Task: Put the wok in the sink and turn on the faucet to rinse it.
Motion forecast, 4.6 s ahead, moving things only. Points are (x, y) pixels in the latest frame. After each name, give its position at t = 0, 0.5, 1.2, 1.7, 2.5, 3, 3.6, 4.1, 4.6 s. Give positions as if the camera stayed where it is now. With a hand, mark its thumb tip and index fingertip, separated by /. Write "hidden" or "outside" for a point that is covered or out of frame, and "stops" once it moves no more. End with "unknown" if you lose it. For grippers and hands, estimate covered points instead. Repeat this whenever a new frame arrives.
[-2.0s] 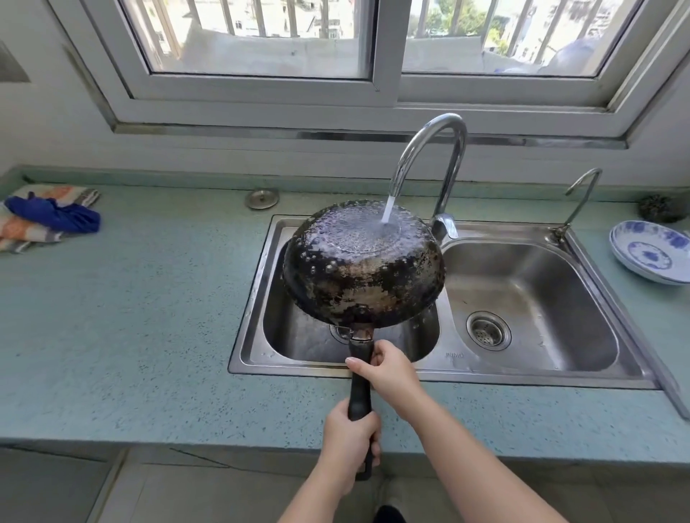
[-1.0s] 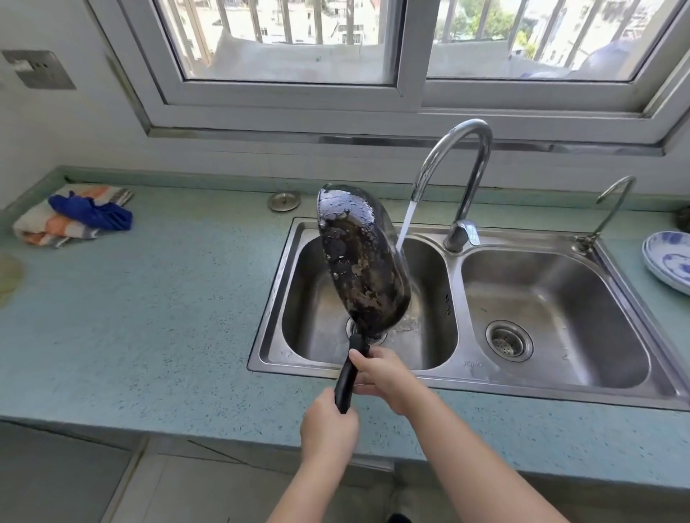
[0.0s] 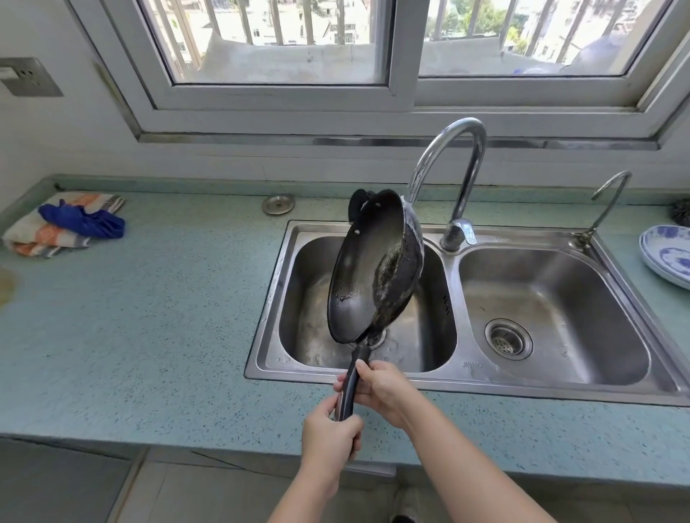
black wok with long handle: (375, 266) (368, 275) (366, 283) stops
left hand: (355, 429)/(362, 400) (361, 427)/(364, 403) (381, 418)/(371, 407) (380, 407)/(365, 391) (446, 324)/(435, 318) (443, 322)/(441, 313) (446, 328)/(439, 319) (413, 363)/(406, 350) (377, 419)/(357, 386)
right hand: (353, 361)/(343, 369) (359, 364)/(341, 376) (366, 378)/(364, 379) (376, 383)/(374, 374) (475, 276)/(479, 251) (465, 287)/(465, 249) (462, 293)/(467, 263) (445, 340)/(454, 317) (390, 395)/(391, 372)

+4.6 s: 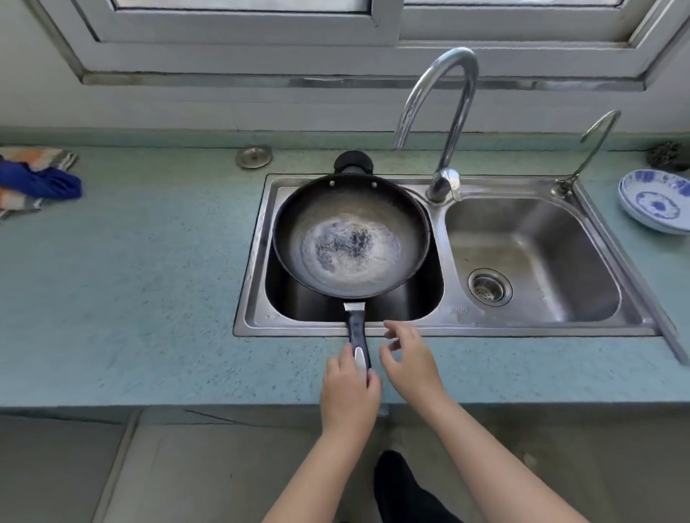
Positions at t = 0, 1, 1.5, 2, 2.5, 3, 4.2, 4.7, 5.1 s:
black wok with long handle: (351, 236) (353, 226) (351, 221) (352, 231) (353, 219) (355, 214) (338, 207) stops
left hand: (370, 365)/(349, 337) (357, 381)/(345, 343) (351, 381)/(341, 356) (342, 367)/(331, 341) (342, 371)/(343, 351) (359, 377)/(357, 354) (364, 361)/(356, 341) stops
right hand: (382, 343)/(382, 322) (351, 311)/(329, 321) (341, 312)/(326, 317) (343, 316)/(325, 328) (339, 312)/(328, 330) (339, 308)/(335, 324) (333, 299)/(341, 312) (330, 301)/(337, 313) (330, 301)/(336, 315)

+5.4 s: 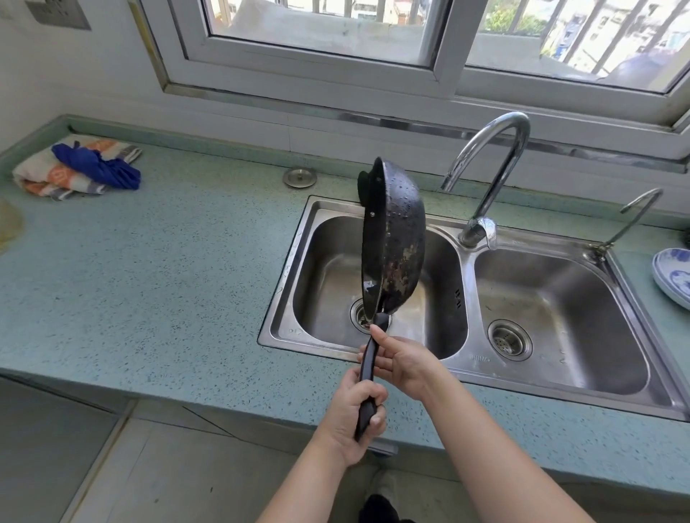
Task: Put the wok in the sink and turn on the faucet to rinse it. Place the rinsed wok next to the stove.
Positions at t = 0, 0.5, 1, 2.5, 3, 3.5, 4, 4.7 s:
black wok with long handle: (391, 239) (393, 251) (384, 265) (403, 265) (284, 318) outside hidden hidden
left hand: (390, 394)/(384, 375) (400, 398)/(391, 370) (392, 400)/(391, 388) (425, 412)/(423, 407) (371, 489)/(361, 480) outside unknown
right hand: (366, 327)/(364, 343) (375, 333)/(363, 351) (371, 357)/(367, 359) (385, 379)/(392, 380) (310, 468)/(321, 472) outside unknown

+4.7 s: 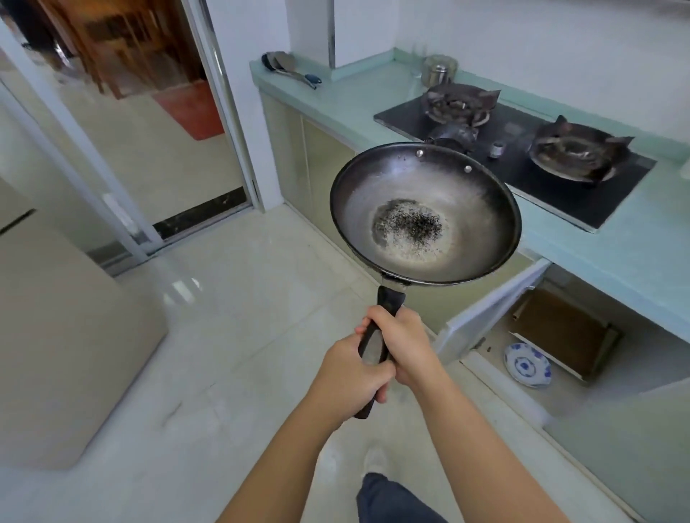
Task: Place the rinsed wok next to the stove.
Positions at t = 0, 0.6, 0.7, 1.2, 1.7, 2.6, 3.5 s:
black wok with long handle: (426, 213) (372, 116) (360, 110) (317, 65) (342, 40) (348, 40) (350, 42)
left hand: (384, 365)/(386, 362) (361, 216)/(361, 209) (348, 204)/(349, 198) (303, 137)/(305, 133) (320, 97)/(320, 91) (308, 77)/(309, 74) (308, 76)/(308, 75)
right hand: (366, 314)/(366, 323) (343, 195)/(343, 195) (332, 184)/(331, 184) (295, 126)/(290, 124) (315, 89)/(312, 86) (317, 75)/(312, 72) (317, 72)/(311, 69)

